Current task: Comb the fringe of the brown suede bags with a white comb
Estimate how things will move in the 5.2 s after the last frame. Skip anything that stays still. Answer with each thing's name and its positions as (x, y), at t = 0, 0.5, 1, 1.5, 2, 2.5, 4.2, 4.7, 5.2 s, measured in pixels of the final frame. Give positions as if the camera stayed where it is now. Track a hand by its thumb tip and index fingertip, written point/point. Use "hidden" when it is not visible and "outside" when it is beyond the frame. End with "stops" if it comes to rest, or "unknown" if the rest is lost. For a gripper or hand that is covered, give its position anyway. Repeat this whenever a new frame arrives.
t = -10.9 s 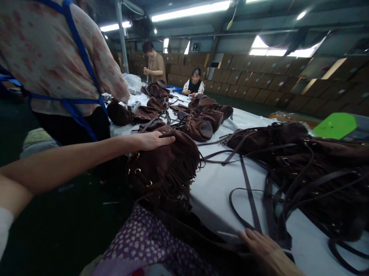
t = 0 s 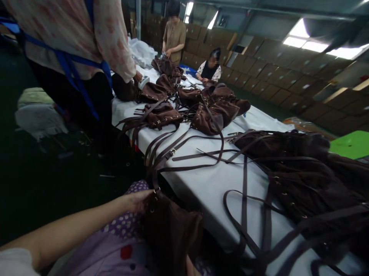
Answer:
brown suede fringed bag: (172, 234) (165, 234) (150, 230) (154, 237) (155, 235) (147, 232) (153, 232) (161, 249) (168, 239)
white comb: hidden hidden (201, 244) (181, 224) (188, 228) (218, 242) hidden (203, 239) (153, 248)
left hand: (161, 187)/(161, 197) (148, 213)/(158, 200) (149, 208)/(155, 207) (151, 229)/(155, 228) (151, 219)/(155, 214) (144, 204)/(147, 199) (153, 187)/(164, 199) (165, 202)/(169, 206) (162, 193)/(174, 216)

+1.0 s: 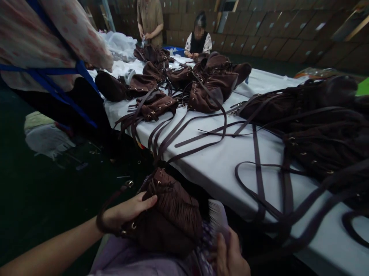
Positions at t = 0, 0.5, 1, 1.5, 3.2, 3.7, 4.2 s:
brown suede fringed bag: (163, 216) (169, 221) (168, 220) (161, 218) (166, 217) (174, 231) (182, 221)
white comb: (219, 220) (198, 206) (205, 208) (235, 215) hidden (221, 216) (170, 231)
left hand: (157, 196)/(165, 194) (164, 215)/(169, 214) (161, 206)/(166, 201) (152, 193)/(156, 189) (157, 176)/(172, 185) (169, 187)/(177, 191) (167, 180)/(184, 199)
right hand: (220, 236)/(217, 223) (218, 227)/(206, 211) (213, 225)/(209, 218) (234, 226)/(229, 220) unknown

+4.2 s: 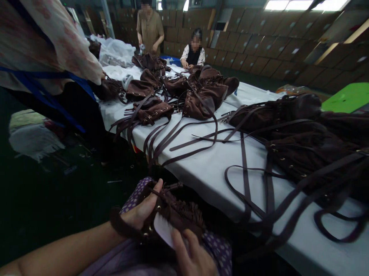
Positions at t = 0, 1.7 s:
brown suede fringed bag: (176, 219) (160, 226)
white comb: (164, 230) (203, 208)
left hand: (163, 180)/(178, 198) (159, 216)/(163, 210)
right hand: (185, 244)/(171, 226) (218, 228)/(211, 217)

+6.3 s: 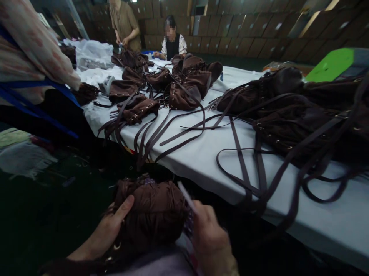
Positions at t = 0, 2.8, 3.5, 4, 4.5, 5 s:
brown suede fringed bag: (150, 219) hidden (155, 220) (155, 211) (161, 213) (151, 200)
white comb: (187, 197) hidden (190, 187) (181, 184) (194, 192) (208, 195)

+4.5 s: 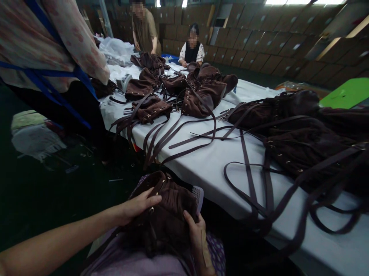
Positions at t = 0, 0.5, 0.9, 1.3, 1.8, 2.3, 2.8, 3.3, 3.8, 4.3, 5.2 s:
brown suede fringed bag: (164, 216) (159, 202) (161, 211) (166, 215) (162, 222) (158, 219) (157, 221) (158, 222) (159, 218) (156, 223) (142, 224)
white comb: (198, 199) (213, 204) (173, 195) (193, 180) (208, 194) (229, 214) (216, 212) (202, 199) (185, 203) (182, 212) (173, 215)
left hand: (160, 199)/(165, 190) (159, 180)/(164, 179) (165, 189)/(167, 185) (166, 189)/(169, 185) (168, 218)/(174, 191) (163, 212)/(169, 190) (157, 207)/(163, 186) (154, 212)/(160, 193) (160, 206)/(161, 191) (157, 203)/(154, 192) (142, 204)/(137, 192)
right hand: (186, 209)/(188, 202) (208, 209)/(202, 208) (182, 212)/(176, 198) (203, 198)/(198, 188) unknown

